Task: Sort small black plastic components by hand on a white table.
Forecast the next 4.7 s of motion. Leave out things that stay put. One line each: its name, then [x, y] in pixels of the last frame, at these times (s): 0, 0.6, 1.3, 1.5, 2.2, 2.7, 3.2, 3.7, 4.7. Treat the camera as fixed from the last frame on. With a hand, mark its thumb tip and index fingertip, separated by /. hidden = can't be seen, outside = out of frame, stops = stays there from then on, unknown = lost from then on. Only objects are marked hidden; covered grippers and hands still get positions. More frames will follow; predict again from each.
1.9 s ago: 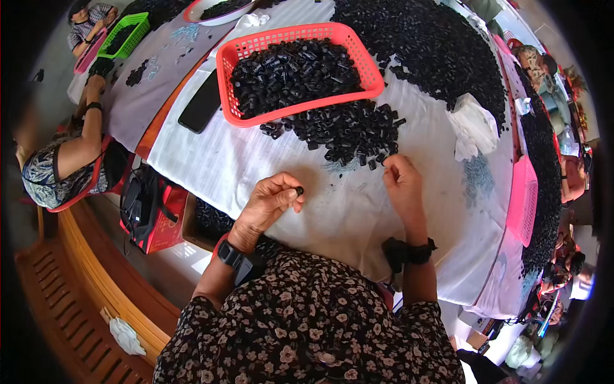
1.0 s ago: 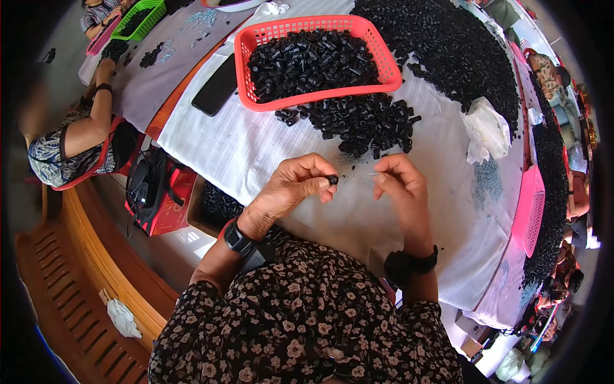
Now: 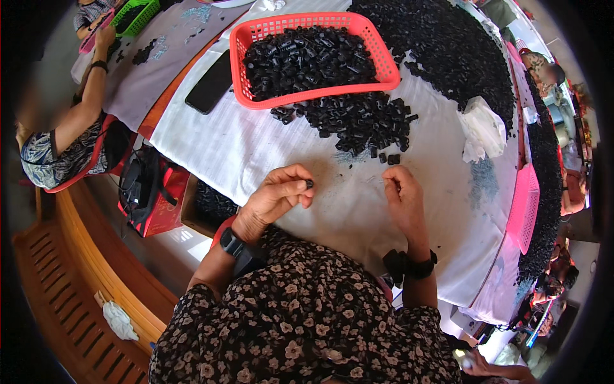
small heap of black plastic parts: [359, 120] [359, 120] [356, 119] [356, 119] [377, 119] [389, 121] [371, 124] [374, 124] [386, 120]
right hand: [390, 181]/[387, 176] [382, 162]/[387, 154] [379, 144]/[378, 130] [397, 139]/[394, 129] [298, 131]/[290, 114] [357, 129]/[346, 115] [392, 128]/[390, 114] [393, 140]/[387, 129] [366, 142]/[362, 135]

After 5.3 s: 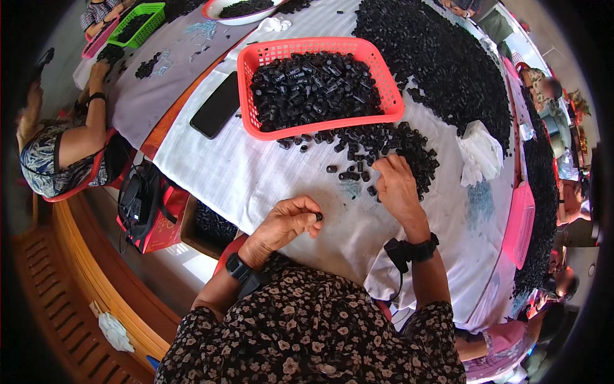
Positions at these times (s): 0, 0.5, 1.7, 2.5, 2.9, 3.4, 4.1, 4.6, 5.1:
small black plastic cap: [319, 216] [319, 216] [319, 213] [328, 207] [328, 207] hidden hidden hidden hidden
left hand: [313, 217]/[318, 215] [313, 217]/[319, 215] [312, 213]/[318, 210] [324, 208]/[329, 204] [329, 210]/[329, 207] [319, 207]/[319, 210] [318, 197]/[318, 201] [318, 200]/[318, 204] [312, 198]/[311, 200]
right hand: [384, 177]/[379, 169] [389, 170]/[385, 161] [368, 172]/[367, 166] [345, 209]/[345, 205] [335, 213]/[338, 202] [323, 215]/[325, 200] [322, 205]/[327, 188] [322, 207]/[324, 188] [317, 208]/[323, 188]

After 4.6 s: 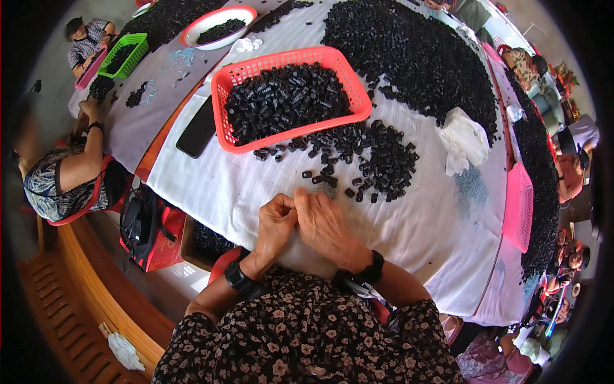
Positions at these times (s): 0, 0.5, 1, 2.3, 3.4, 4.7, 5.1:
red plastic basket of black parts: [289, 99] [289, 99] [289, 99] [287, 96] [283, 92] stops
small heap of black plastic parts: [372, 155] [372, 155] [372, 155] [372, 155] [372, 155] [372, 155] [357, 148]
left hand: [298, 205]/[299, 209] [293, 203]/[291, 206] [226, 132]/[232, 135] [221, 117]/[208, 115] [219, 106]/[217, 114] [290, 160]/[277, 142] [318, 151]/[309, 131]
right hand: [302, 211]/[301, 193] [297, 213]/[300, 193] [348, 208]/[351, 208] [330, 194]/[331, 186] [359, 177]/[367, 179] [372, 92]/[377, 92] [350, 107]/[354, 105]

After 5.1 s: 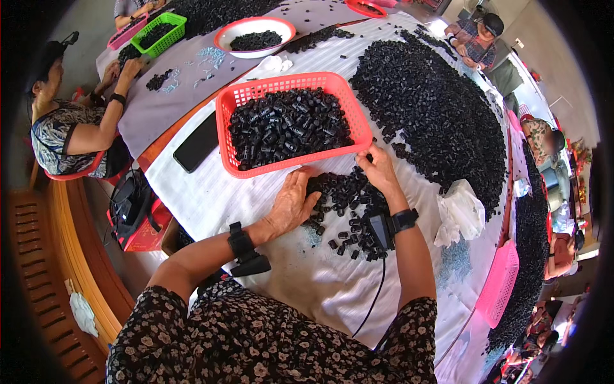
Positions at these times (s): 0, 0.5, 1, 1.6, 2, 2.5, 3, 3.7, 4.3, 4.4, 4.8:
small heap of black plastic parts: [351, 206] [358, 214] [357, 218] [353, 221] [352, 223] [357, 226] [358, 231] [353, 230] [340, 231] stops
left hand: [315, 195]/[312, 173] [332, 201]/[334, 175] [328, 215]/[329, 187] [341, 218]/[337, 174] [299, 233]/[311, 187] [321, 235]/[326, 201] [331, 241]/[337, 209] [344, 233]/[345, 204] [295, 254]/[303, 224] [305, 255]/[309, 228] [303, 261]/[311, 227]
right hand: [359, 157]/[364, 156] [343, 185]/[348, 182] [374, 150]/[375, 145] [355, 179]/[360, 178] [372, 179]/[376, 177] [337, 202]/[341, 198] [375, 228]/[380, 228] [375, 191]/[379, 193] [341, 189]/[347, 188] [346, 187]/[351, 187] [355, 183]/[355, 174]

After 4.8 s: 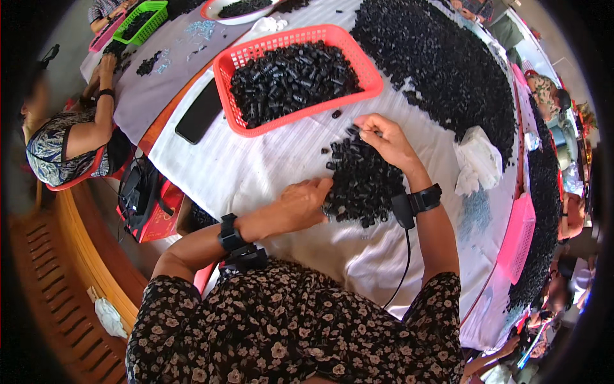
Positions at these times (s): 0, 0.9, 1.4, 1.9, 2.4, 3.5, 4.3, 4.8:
small heap of black plastic parts: [363, 180] [361, 152] [367, 160] [363, 166] [364, 163] [365, 150] [372, 155] [372, 155]
left hand: [324, 219]/[328, 182] [370, 185]/[363, 172] [349, 157]/[344, 136] [348, 143]/[341, 122] [348, 149]/[342, 121] [339, 184]/[342, 144] [317, 175]/[323, 168] [321, 171]/[324, 163]
right hand: [369, 132]/[367, 123] [399, 136]/[402, 140] [394, 168]/[398, 170] [376, 116]/[380, 116] [383, 121]/[387, 121] [387, 174]/[390, 173] [349, 207]/[352, 207] [346, 207]/[348, 207]

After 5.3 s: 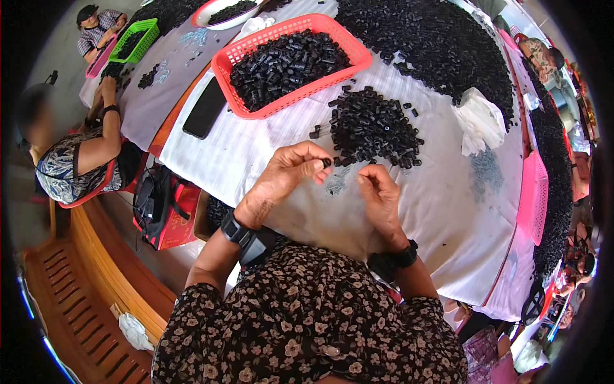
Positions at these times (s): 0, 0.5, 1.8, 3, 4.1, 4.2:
small black plastic cap: [326, 162] [326, 182] [322, 206] [319, 202] [311, 178] [311, 178]
left hand: [322, 164]/[328, 161] [322, 184]/[328, 178] [319, 207]/[321, 205] [314, 202]/[318, 201] [303, 178]/[309, 175] [304, 178]/[310, 175]
right hand: [360, 178]/[361, 177] [342, 182]/[343, 177] [326, 205]/[331, 204] [330, 180]/[334, 178] [330, 176]/[327, 167] [330, 177]/[327, 168]

